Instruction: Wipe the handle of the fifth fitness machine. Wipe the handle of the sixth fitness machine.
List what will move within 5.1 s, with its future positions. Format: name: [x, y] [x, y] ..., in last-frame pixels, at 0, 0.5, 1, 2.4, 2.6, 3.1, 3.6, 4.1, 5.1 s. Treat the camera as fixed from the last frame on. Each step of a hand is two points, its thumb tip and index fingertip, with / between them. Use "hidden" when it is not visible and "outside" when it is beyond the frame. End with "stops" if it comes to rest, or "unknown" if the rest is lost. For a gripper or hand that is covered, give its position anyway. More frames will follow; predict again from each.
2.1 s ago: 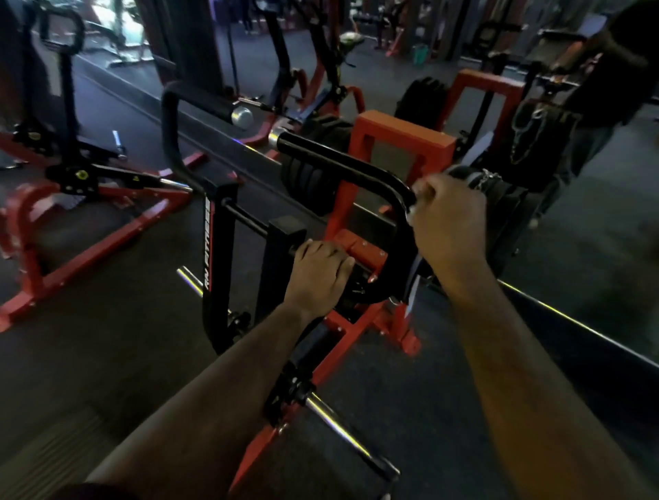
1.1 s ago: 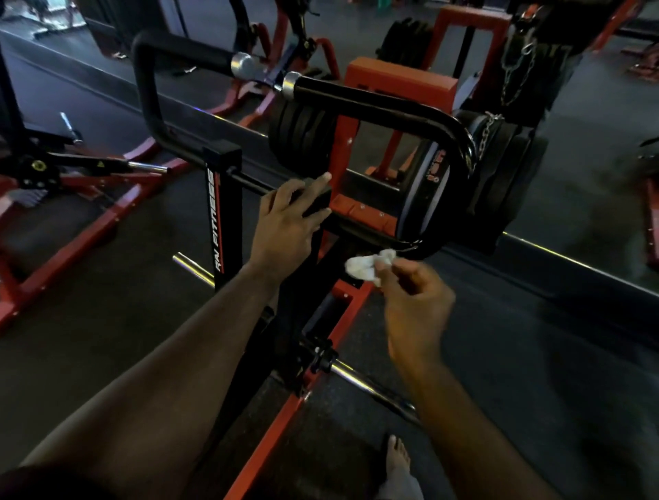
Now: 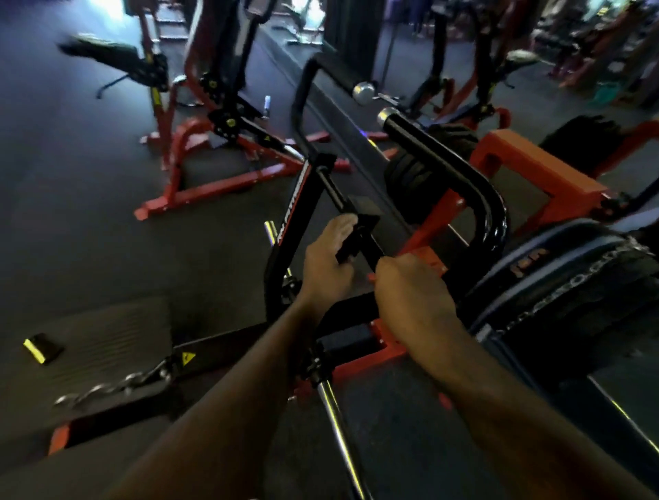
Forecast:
crumpled white wipe: hidden [170, 330] hidden outside outside outside outside [28, 21] [297, 50]
left hand: [351, 259]/[355, 230] [147, 352]/[143, 332] unknown
right hand: [385, 266]/[386, 264] [160, 336]/[153, 323] unknown

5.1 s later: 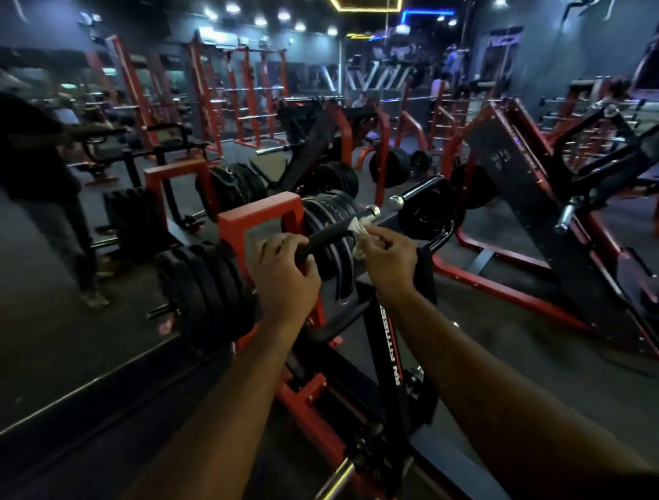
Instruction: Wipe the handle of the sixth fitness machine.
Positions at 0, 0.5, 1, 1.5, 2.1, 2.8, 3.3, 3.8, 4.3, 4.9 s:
crumpled white wipe: [360, 233] [320, 218] [315, 225] [295, 233] [293, 231] [290, 311] [302, 301] [332, 313] [347, 302] [349, 301]
left hand: [310, 253]/[305, 241] [301, 228]/[305, 230] [282, 226]/[300, 231] [264, 229]/[303, 244] [245, 247]/[302, 257] [265, 283]/[300, 278] [281, 306]/[307, 305] [289, 321]/[314, 321] [295, 327]/[313, 328] [295, 323]/[314, 325]
right hand: [360, 229]/[360, 224] [328, 220]/[325, 223] [325, 230]/[319, 226] [303, 245]/[295, 242] [299, 241]/[294, 238] [285, 316]/[281, 300] [306, 308]/[299, 309] [333, 331]/[331, 321] [349, 318]/[351, 307] [350, 315]/[344, 312]

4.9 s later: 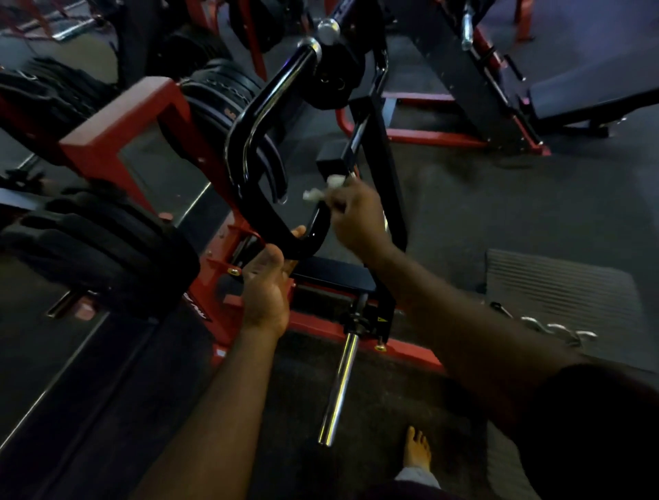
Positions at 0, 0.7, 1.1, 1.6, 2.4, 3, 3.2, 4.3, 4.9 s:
crumpled white wipe: [325, 189] [328, 202] [334, 224] [313, 188] [302, 265] [276, 231] hidden hidden hidden
left hand: [286, 241]/[304, 234] [287, 236]/[295, 239] [289, 236]/[299, 237] [284, 239]/[284, 244] [263, 251]/[282, 236] [257, 230]/[272, 211] [220, 178]/[241, 159] [232, 5]/[263, 86] [191, 131]/[212, 148]
right hand: [333, 204]/[324, 204] [338, 213]/[335, 199] [335, 215]/[342, 210] [336, 210]/[330, 202] [310, 253]/[287, 244] [308, 224]/[314, 231] [297, 231]/[285, 227] [284, 173]/[275, 151] [235, 81]/[259, 99]

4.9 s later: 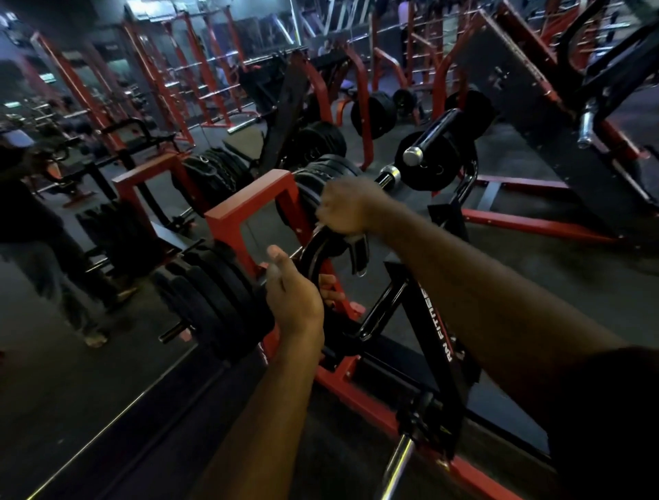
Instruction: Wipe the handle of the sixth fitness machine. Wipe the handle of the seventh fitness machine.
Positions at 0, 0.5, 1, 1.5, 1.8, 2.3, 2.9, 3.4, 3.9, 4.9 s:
crumpled white wipe: hidden hidden hidden hidden [344, 202] [309, 234] [495, 442] outside hidden hidden
left hand: [276, 245]/[293, 250] [291, 252]/[296, 262] [292, 244]/[291, 253] [282, 248]/[288, 248] [290, 251]/[294, 250] [281, 244]/[303, 249] [343, 355]/[365, 354] unknown
right hand: [321, 203]/[337, 216] [362, 174]/[373, 195] [359, 169]/[369, 195] [384, 176]/[381, 178] [387, 196]/[359, 198] [322, 223]/[302, 241] [354, 356]/[357, 342] unknown

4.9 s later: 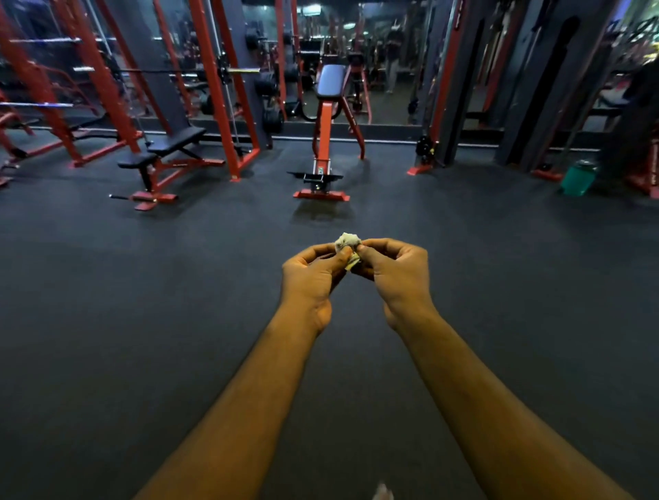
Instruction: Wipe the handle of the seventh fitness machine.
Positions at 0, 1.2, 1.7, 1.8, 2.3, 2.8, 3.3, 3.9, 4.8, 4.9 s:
crumpled white wipe: [348, 248] [304, 101] [331, 89] [337, 83] [354, 76] [374, 71] [376, 73] [362, 75] [345, 96] [347, 96]
left hand: [349, 252]/[345, 246] [303, 102]/[303, 101] [330, 88]/[331, 88] [335, 85]/[335, 85] [354, 76]/[354, 74] [374, 72]/[374, 71] [375, 73]/[375, 71] [362, 77]/[362, 75] [343, 100]/[337, 99] [343, 100]/[337, 99]
right hand: [359, 251]/[357, 250] [304, 100]/[304, 100] [332, 86]/[332, 87] [337, 83]/[337, 83] [355, 74]/[355, 75] [375, 72]/[375, 71] [375, 72]/[376, 72] [362, 75]/[362, 74] [346, 96]/[346, 96] [348, 96]/[348, 96]

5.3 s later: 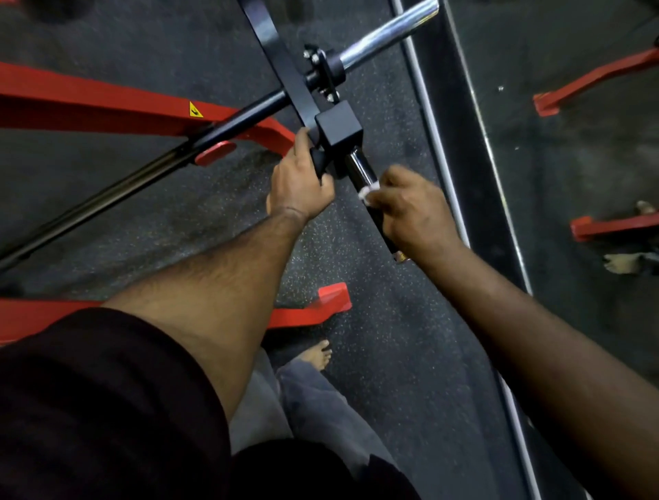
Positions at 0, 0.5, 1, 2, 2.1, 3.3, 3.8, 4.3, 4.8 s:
crumpled white wipe: [369, 192] [372, 192] [379, 173] [372, 212] [375, 228] [355, 190] [363, 194] [379, 215] [377, 210]
left hand: [325, 175]/[307, 133] [322, 173]/[306, 145] [321, 178]/[309, 147] [321, 167]/[314, 158] [321, 166]/[314, 157] [322, 164]/[310, 148] [319, 166]/[312, 162] [319, 166]/[310, 161] [320, 165]/[309, 156]
right hand: [377, 213]/[374, 210] [378, 194]/[380, 190] [380, 200]/[373, 187] [361, 213]/[352, 215] [364, 236]/[363, 229] [359, 196]/[347, 174] [356, 199]/[361, 192] [373, 223]/[381, 221] [365, 205]/[373, 200]

